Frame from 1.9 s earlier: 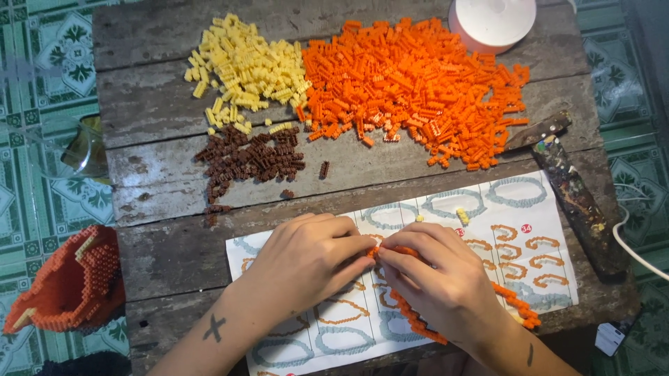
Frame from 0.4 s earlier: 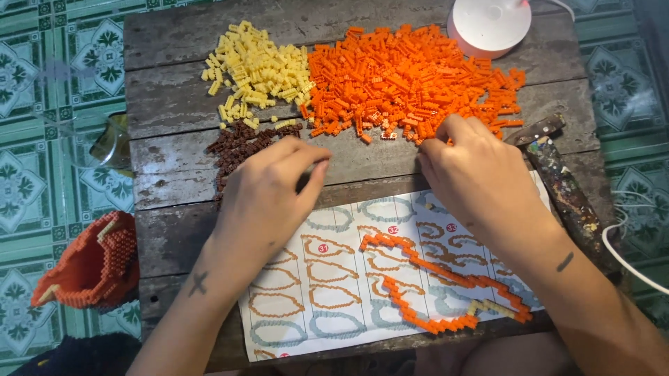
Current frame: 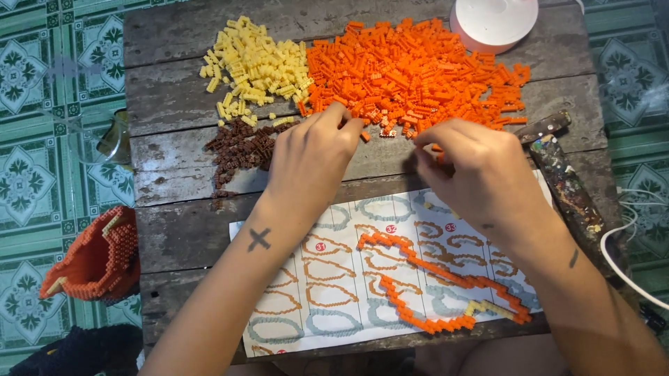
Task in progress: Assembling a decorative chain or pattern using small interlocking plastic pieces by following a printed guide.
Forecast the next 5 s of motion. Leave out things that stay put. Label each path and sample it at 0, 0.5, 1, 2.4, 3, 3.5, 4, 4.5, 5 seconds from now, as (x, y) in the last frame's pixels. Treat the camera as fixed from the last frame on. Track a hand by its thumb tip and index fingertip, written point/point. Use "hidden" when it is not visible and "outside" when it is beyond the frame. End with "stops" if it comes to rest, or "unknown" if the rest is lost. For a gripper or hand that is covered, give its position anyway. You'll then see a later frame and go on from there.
orange and yellow brick chain: (444, 282) (444, 282) (438, 285) (415, 278) (418, 277) (419, 278) (431, 274) (440, 282) (448, 279)
left hand: (337, 136)/(349, 130) (353, 203)/(363, 195) (346, 241)/(348, 234) (347, 243)/(354, 242) (347, 242)/(356, 241) (348, 245)/(353, 243) (344, 242)/(350, 240) (352, 261)/(351, 255) (357, 265)/(355, 264)
right hand: (418, 153)/(418, 147) (393, 201)/(379, 189) (368, 252)/(374, 237) (356, 253)/(365, 245) (355, 253)/(368, 246) (356, 251)/(361, 239) (394, 228)/(388, 217) (405, 234)/(403, 225) (392, 282)/(389, 274)

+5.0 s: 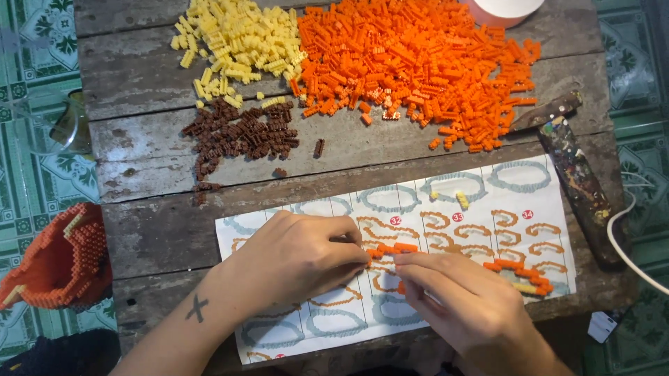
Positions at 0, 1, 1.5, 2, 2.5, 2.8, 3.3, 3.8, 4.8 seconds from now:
orange and yellow brick chain: (458, 274) (458, 279) (457, 281) (446, 290) (454, 287) (456, 280) (454, 277) (463, 279) (461, 290)
left hand: (363, 263)/(360, 262) (364, 265)/(358, 266) (361, 264)/(356, 265) (364, 268)/(351, 270) (367, 270)/(359, 269) (358, 249)/(350, 256) (358, 249)/(357, 248) (354, 230)/(354, 229) (379, 280)/(366, 262)
right hand: (403, 281)/(400, 273) (377, 276)/(378, 271) (381, 271)/(378, 273) (436, 212)/(430, 199) (440, 215)/(439, 214) (410, 293)/(410, 280) (415, 295)/(420, 285) (440, 285)/(445, 280) (411, 262)/(412, 246)

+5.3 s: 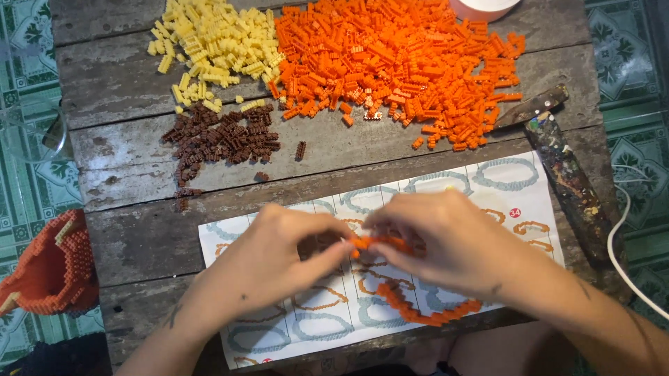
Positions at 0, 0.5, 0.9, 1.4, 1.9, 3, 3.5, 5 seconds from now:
orange and yellow brick chain: (439, 282) (441, 269) (446, 259) (441, 261) (440, 264) (438, 262) (440, 264) (431, 264)
left hand: (350, 251)/(355, 251) (340, 224)/(346, 233) (358, 212)/(360, 224) (356, 224)/(355, 237) (353, 226)/(351, 239) (348, 220)/(351, 233) (346, 224)/(346, 235) (343, 240)/(353, 236)
right hand: (372, 252)/(367, 234) (381, 213)/(366, 221) (384, 217)/(364, 214) (383, 223)/(368, 223) (386, 215)/(370, 221) (390, 216)/(370, 214) (390, 223)/(370, 219) (393, 243)/(374, 228)

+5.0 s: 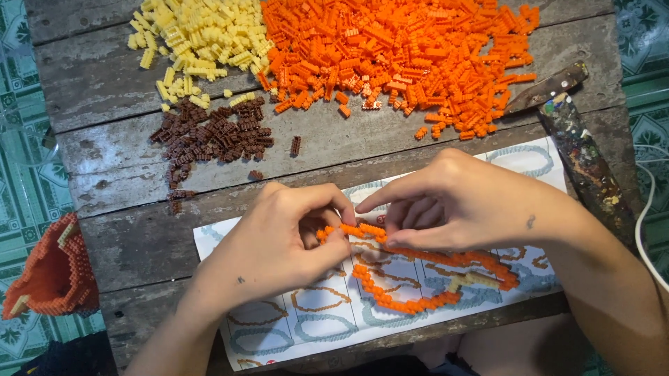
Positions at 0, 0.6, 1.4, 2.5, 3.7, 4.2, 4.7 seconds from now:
orange and yellow brick chain: (431, 267) (428, 272) (418, 263) stops
short orange brick segment: (343, 231) (341, 228) (346, 222) (347, 188) (339, 185) stops
small orange brick: hidden hidden hidden hidden (367, 195) (405, 155) (363, 177)
left hand: (338, 243)/(349, 238) (358, 227)/(360, 238) (357, 233)/(355, 223) (352, 197)/(350, 182) (352, 192)/(351, 179) (341, 194)/(341, 183) (359, 202)/(341, 164)
right hand: (391, 244)/(371, 229) (391, 246)/(352, 213) (385, 237)/(360, 220) (371, 191)/(369, 174) (374, 202)/(369, 197) (412, 169)/(387, 170) (370, 181)/(362, 179)

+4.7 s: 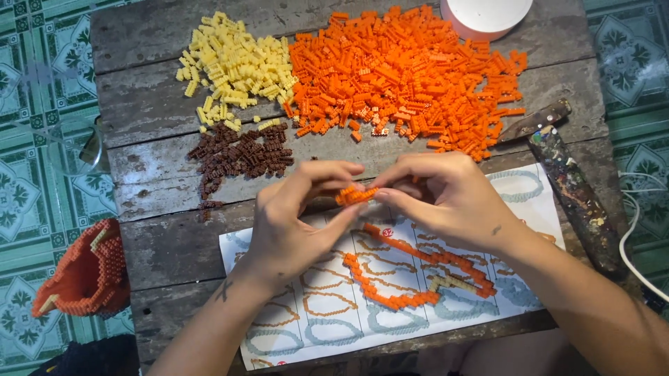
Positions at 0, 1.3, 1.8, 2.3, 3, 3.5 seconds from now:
orange and yellow brick chain: (418, 267) (418, 267) (418, 267) (420, 285) (420, 284) (411, 298)
short orange brick segment: (353, 195) (357, 182) (354, 192) stops
small orange brick: (372, 192) hidden hidden hidden (365, 227) (368, 240)
left hand: (368, 213)/(354, 180) (364, 213)/(368, 191) (368, 243)/(370, 234) (368, 251)/(368, 244) (365, 238)/(366, 229) (359, 245)/(352, 243)
right hand: (378, 195)/(372, 193) (426, 195)/(394, 200) (396, 182)/(384, 175) (383, 245)/(373, 234) (395, 212)/(390, 200) (383, 271)/(381, 257)

